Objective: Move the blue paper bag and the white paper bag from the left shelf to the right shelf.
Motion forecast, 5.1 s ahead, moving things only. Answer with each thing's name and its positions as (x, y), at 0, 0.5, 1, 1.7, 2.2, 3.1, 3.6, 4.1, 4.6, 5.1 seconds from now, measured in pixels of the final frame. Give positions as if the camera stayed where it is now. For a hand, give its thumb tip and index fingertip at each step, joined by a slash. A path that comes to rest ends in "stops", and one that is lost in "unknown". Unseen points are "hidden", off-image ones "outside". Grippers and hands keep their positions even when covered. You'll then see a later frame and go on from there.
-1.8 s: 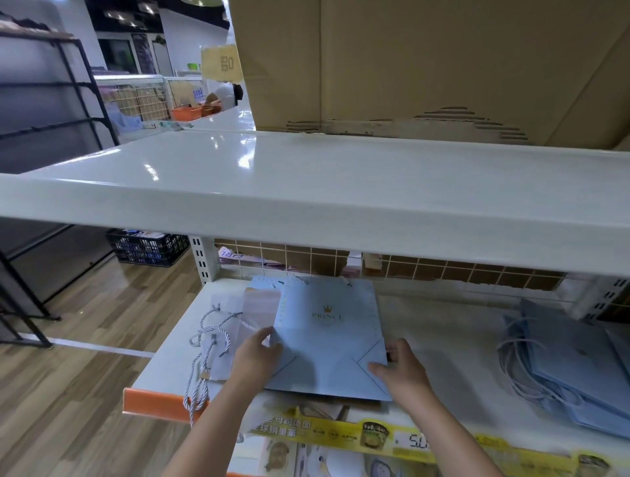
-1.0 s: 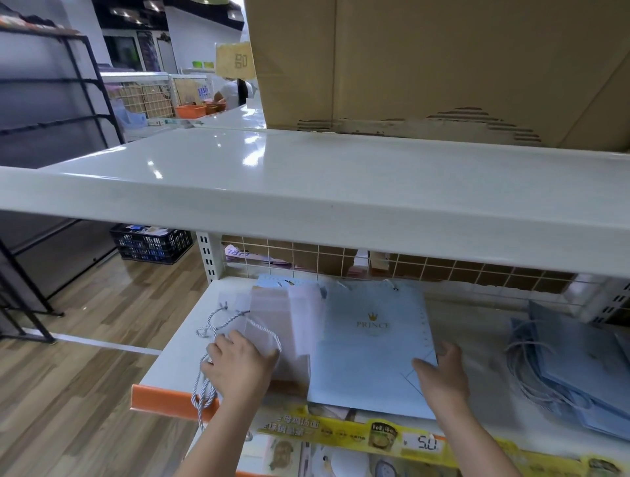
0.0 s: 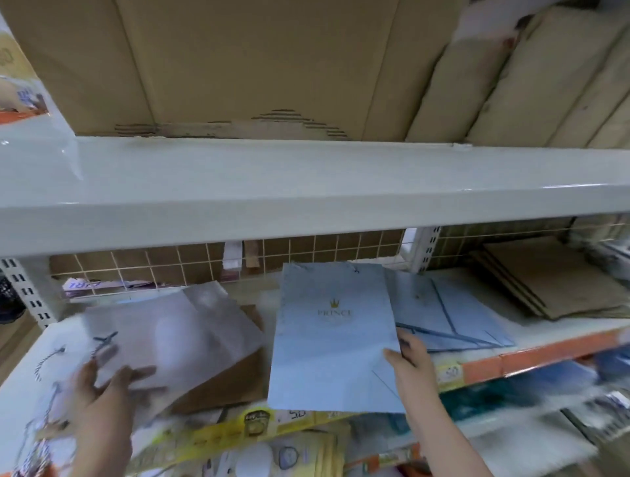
blue PRINCE paper bag: (337, 337) (426, 349) (434, 324) (426, 321) (425, 307) stops
translucent white bag with rope handles: (172, 344) (302, 347) (350, 322) (380, 307) (441, 316) (525, 298) (618, 276) outside (619, 263) (617, 259)
left hand: (124, 372)/(125, 355) (267, 385)/(270, 372) (317, 356)/(323, 347) (350, 324)/(364, 307) (419, 338)/(437, 323) (507, 303)/(492, 290) (595, 285)/(592, 274) (610, 305)/(574, 305) (612, 304)/(573, 306) (618, 305)/(577, 309)
right hand: (385, 352)/(388, 332) (492, 359)/(488, 343) (495, 326)/(486, 312) (471, 301)/(459, 298) (478, 315)/(461, 292) (573, 298)/(552, 287) outside outside outside outside

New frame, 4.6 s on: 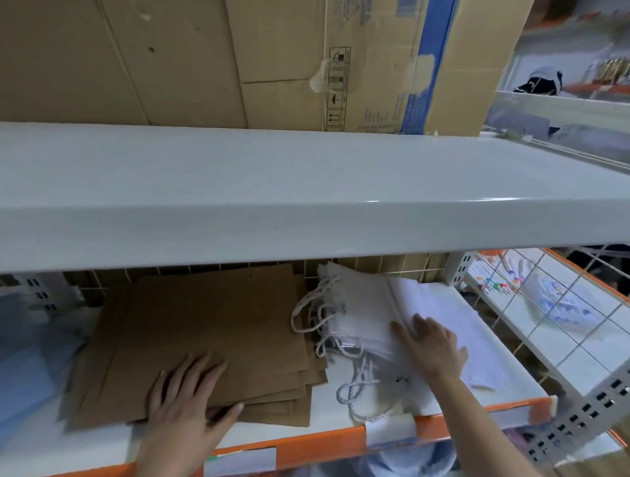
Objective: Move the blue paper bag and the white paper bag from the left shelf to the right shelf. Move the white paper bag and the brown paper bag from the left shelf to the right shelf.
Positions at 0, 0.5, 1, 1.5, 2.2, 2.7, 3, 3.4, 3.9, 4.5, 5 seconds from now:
left hand: (240, 399)/(225, 386) (244, 403)/(226, 394) (116, 390)/(115, 368) outside outside outside outside outside outside outside outside
right hand: (397, 323)/(410, 333) (382, 316)/(404, 309) (215, 356)/(260, 326) outside/(15, 392) outside outside outside outside outside outside outside

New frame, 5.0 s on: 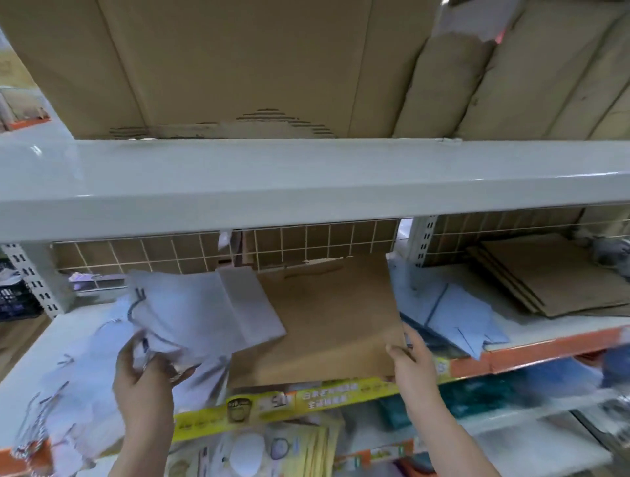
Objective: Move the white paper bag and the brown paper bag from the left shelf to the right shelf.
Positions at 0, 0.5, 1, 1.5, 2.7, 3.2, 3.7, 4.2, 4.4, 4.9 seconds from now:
translucent white bag with rope handles: (205, 313) (317, 327) (403, 297) (465, 276) (573, 264) outside outside outside stops
brown paper bag: (320, 323) (453, 332) (525, 319) (572, 290) (594, 266) (554, 270) stops
left hand: (164, 360)/(149, 329) (298, 380)/(284, 353) (384, 329)/(373, 307) (438, 291)/(437, 277) (571, 282)/(555, 266) (625, 262)/(607, 257) outside/(594, 272) outside/(599, 272) (622, 282)/(589, 269) (576, 284)/(550, 270)
right hand: (392, 344)/(390, 320) (537, 362)/(533, 340) (604, 359)/(606, 340) (626, 331)/(629, 316) (622, 272)/(608, 277) outside outside outside outside outside/(628, 265)

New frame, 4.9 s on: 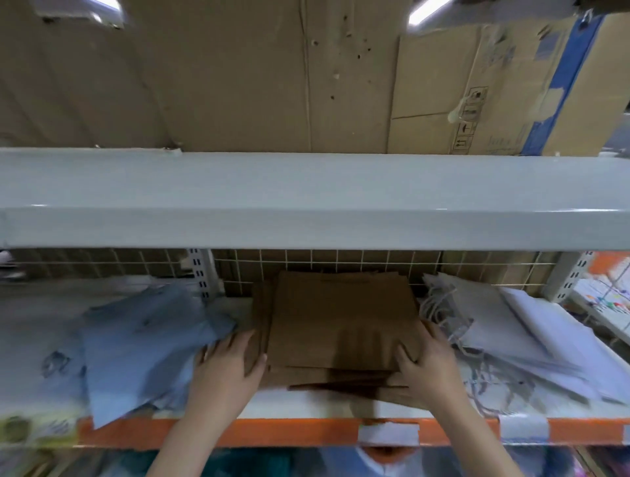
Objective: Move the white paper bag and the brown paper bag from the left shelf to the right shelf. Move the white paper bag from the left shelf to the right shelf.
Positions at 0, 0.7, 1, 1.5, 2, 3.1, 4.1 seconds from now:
left hand: (264, 349)/(255, 323) outside outside outside outside outside outside
right hand: (398, 347)/(404, 331) (136, 396)/(148, 367) (59, 395)/(69, 372) (8, 355)/(17, 340) outside outside outside

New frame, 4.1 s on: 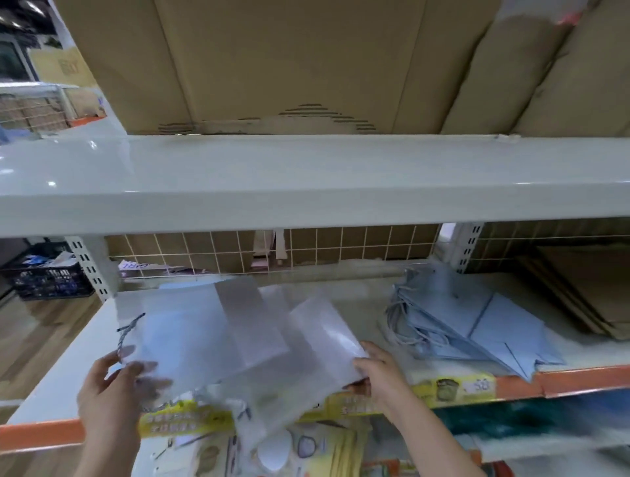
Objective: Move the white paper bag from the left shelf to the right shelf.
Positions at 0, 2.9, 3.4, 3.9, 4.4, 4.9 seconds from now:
translucent white bag with rope handles: (202, 334) hidden hidden outside outside outside
translucent white bag with rope handles: (290, 372) hidden outside outside hidden hidden

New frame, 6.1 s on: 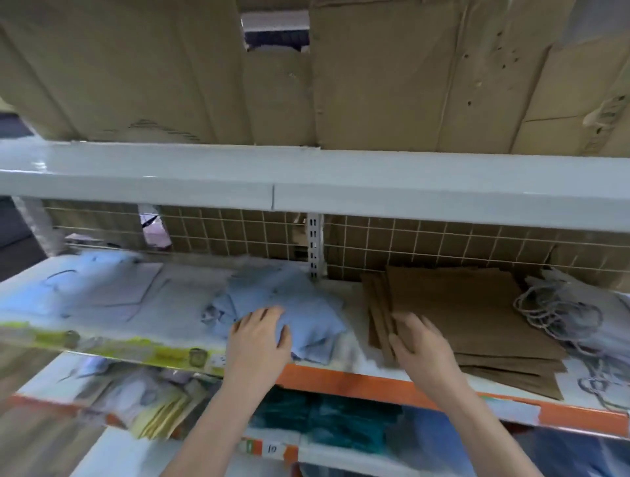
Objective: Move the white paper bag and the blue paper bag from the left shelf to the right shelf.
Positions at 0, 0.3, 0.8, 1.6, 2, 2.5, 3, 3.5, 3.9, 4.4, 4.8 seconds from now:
translucent white bag with rope handles: (108, 283) (108, 283) (108, 283) (108, 283) (118, 286) (98, 306) (96, 295) (105, 271) (158, 292) (251, 316) (345, 313)
translucent white bag with rope handles: (118, 313) (118, 313) (118, 313) (118, 313) (118, 313) (135, 302) (125, 298) (162, 285) (229, 321) (361, 374) (466, 392)
left hand: (285, 336)/(282, 327) (170, 348)/(173, 336) (87, 319)/(93, 310) (58, 293)/(40, 300) (66, 296)/(50, 299) (31, 315)/(23, 304) (35, 294)/(35, 293) (41, 279)/(33, 266) (92, 298)/(81, 286) (186, 326)/(174, 317) (291, 312)/(286, 302)
right hand: (392, 333)/(392, 314) (291, 332)/(294, 310) (208, 305)/(212, 290) (151, 309)/(156, 300) (125, 319)/(136, 311) (137, 303)/(155, 297) (138, 304)/(151, 290) (180, 307)/(186, 291) (254, 352)/(260, 338) (403, 431)/(415, 407) (522, 466)/(529, 437)

